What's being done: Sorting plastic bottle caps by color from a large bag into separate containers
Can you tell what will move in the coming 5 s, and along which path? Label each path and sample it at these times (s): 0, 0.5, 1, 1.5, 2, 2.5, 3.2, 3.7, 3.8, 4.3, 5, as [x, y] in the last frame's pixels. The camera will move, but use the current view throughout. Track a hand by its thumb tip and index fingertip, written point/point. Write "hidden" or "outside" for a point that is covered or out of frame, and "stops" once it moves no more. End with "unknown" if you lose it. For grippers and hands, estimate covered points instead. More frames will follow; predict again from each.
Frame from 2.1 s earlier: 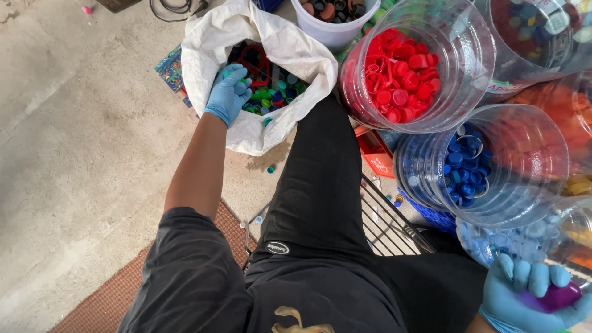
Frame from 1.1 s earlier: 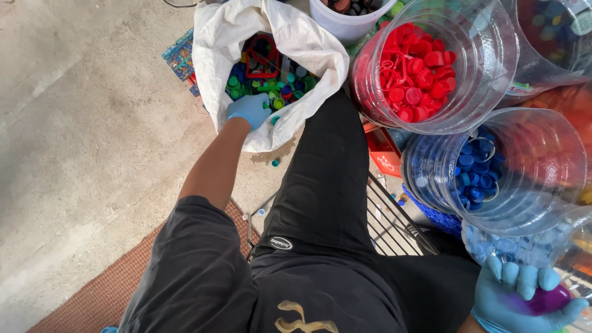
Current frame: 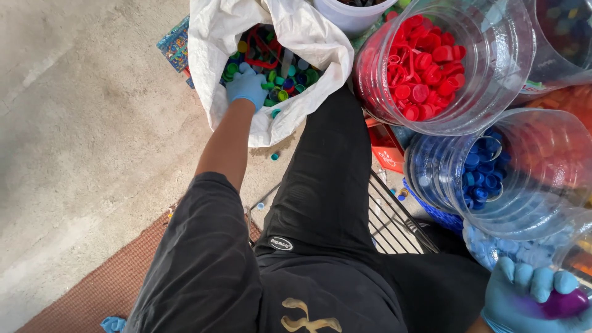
large purple plastic cap: [562, 302] [504, 266] [340, 109] [280, 66] stops
green lighter: hidden [266, 75] [274, 82] [311, 126] [340, 129] [393, 169] [423, 206] [420, 211] [421, 215] [419, 216] [448, 189]
left hand: [266, 89]/[262, 85] [266, 67]/[277, 76] [274, 101]/[270, 85] [311, 125]/[308, 108] [300, 102]/[302, 99] [284, 97]/[281, 81] [281, 101]/[282, 94] [279, 102]/[278, 90] [278, 100]/[267, 80] [266, 92]/[261, 92] [292, 100]/[285, 89]
right hand: outside/[559, 287] [519, 268]/[509, 250] [359, 134]/[362, 97] [322, 139]/[323, 104] [333, 140]/[329, 120] [392, 170]/[391, 156] [425, 205]/[438, 182] [429, 205]/[431, 188] [430, 206]/[432, 190] [429, 209]/[429, 194] [450, 180]/[454, 161]

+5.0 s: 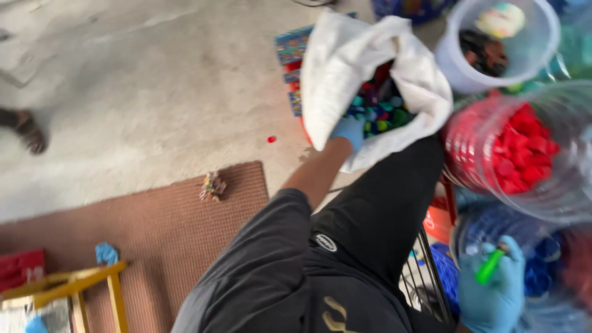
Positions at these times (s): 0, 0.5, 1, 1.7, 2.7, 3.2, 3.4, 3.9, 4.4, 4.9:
green lighter: [490, 265] [494, 252] [486, 268] [479, 276] [470, 279] [426, 269] [429, 257] hidden hidden hidden
handful of mostly green bottle caps: hidden hidden [358, 103] [361, 104] [359, 103] [446, 149] [545, 237] [559, 269] [579, 242] outside
left hand: [364, 129]/[361, 118] [367, 116]/[360, 116] [369, 92]/[362, 95] [369, 84]/[372, 89] [361, 82]/[375, 92] [460, 165]/[441, 160] [552, 268]/[542, 246] [553, 277]/[582, 277] outside outside
right hand: [497, 256]/[506, 241] [505, 256]/[523, 226] [498, 271]/[512, 245] [491, 278]/[502, 254] [480, 279]/[488, 257] [430, 258]/[426, 245] [430, 256]/[425, 245] [423, 257]/[417, 248] [417, 258]/[412, 249] [427, 264]/[417, 252]

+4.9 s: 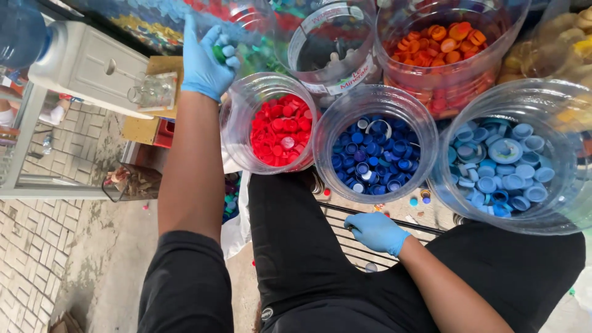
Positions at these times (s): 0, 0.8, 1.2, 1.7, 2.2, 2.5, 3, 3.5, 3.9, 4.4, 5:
handful of mostly green bottle caps: [220, 54] [379, 146] [372, 154] [303, 85] hidden hidden hidden hidden hidden hidden hidden
handful of blue and green bottle caps: hidden hidden hidden hidden hidden hidden hidden [221, 206] [208, 203] [267, 190] [397, 169]
left hand: [192, 17]/[218, 33] [391, 161]/[389, 143] [387, 166]/[374, 148] [317, 87]/[315, 73] [211, 86]/[212, 89] [217, 199]/[220, 201] [247, 205]/[243, 197] [222, 196]/[225, 194] [212, 189]/[214, 186] [274, 177]/[275, 174] [404, 149]/[424, 148]
right hand: [354, 228]/[347, 228] [354, 229]/[349, 224] [354, 230]/[351, 227] [358, 229]/[353, 226] [361, 228]/[355, 227] [356, 238]/[357, 238] [357, 233]/[358, 233] [357, 231]/[359, 234] [358, 235]/[362, 236] [356, 230]/[357, 230] [353, 225]/[356, 226]

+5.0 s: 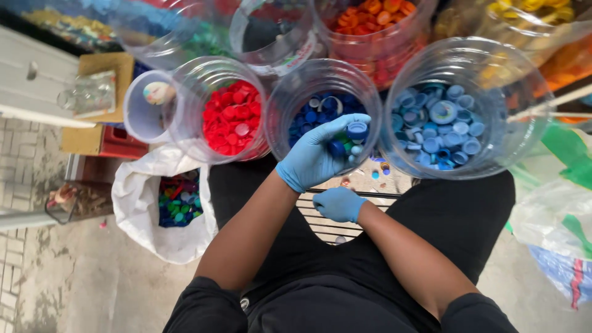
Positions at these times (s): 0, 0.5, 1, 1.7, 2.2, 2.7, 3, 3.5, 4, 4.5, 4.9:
handful of blue and green bottle caps: [345, 142] hidden hidden hidden [394, 146] [368, 127] [319, 128] [184, 36] [167, 35] [317, 108] hidden
left hand: [348, 121]/[367, 117] [423, 120]/[445, 101] [393, 113]/[420, 93] [318, 135]/[319, 95] [419, 111]/[434, 115] [375, 140]/[398, 113] [325, 112]/[337, 107] [187, 19]/[192, 15] [159, 15]/[147, 7] [321, 122]/[335, 93] [261, 141]/[260, 116]

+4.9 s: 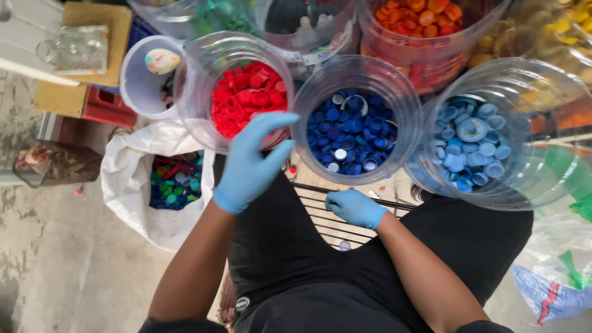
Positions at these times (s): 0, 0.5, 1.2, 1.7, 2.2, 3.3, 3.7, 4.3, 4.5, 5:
left hand: [292, 144]/[298, 117] [180, 183]/[183, 175] [205, 177]/[201, 167] [198, 183]/[187, 175] [220, 154]/[217, 150] [185, 174]/[181, 173] [165, 174]/[171, 181] [146, 170]/[159, 176] [154, 168]/[160, 169] [145, 167]/[149, 165]

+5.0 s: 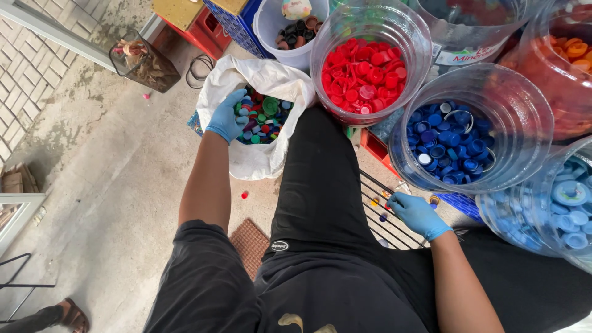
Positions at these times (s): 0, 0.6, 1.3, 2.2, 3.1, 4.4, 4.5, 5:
green lighter: hidden hidden hidden [392, 210] [476, 195] [417, 206] [425, 207] [413, 201]
handful of teal, green and blue caps: hidden hidden [253, 111] [269, 112] [402, 168] [380, 182] [389, 184] [391, 184]
left hand: [243, 92]/[246, 93] [247, 97]/[248, 102] [263, 113]/[259, 101] [284, 121]/[275, 106] [414, 184]/[417, 158] [406, 199]/[409, 176] [414, 202]/[414, 182] [409, 185]/[412, 182]
right hand: [389, 204]/[388, 205] [391, 205]/[389, 203] [392, 204]/[390, 204] [392, 201]/[382, 200] [451, 194]/[477, 170] [388, 195]/[392, 177] [390, 196]/[400, 179] [386, 198]/[403, 192]

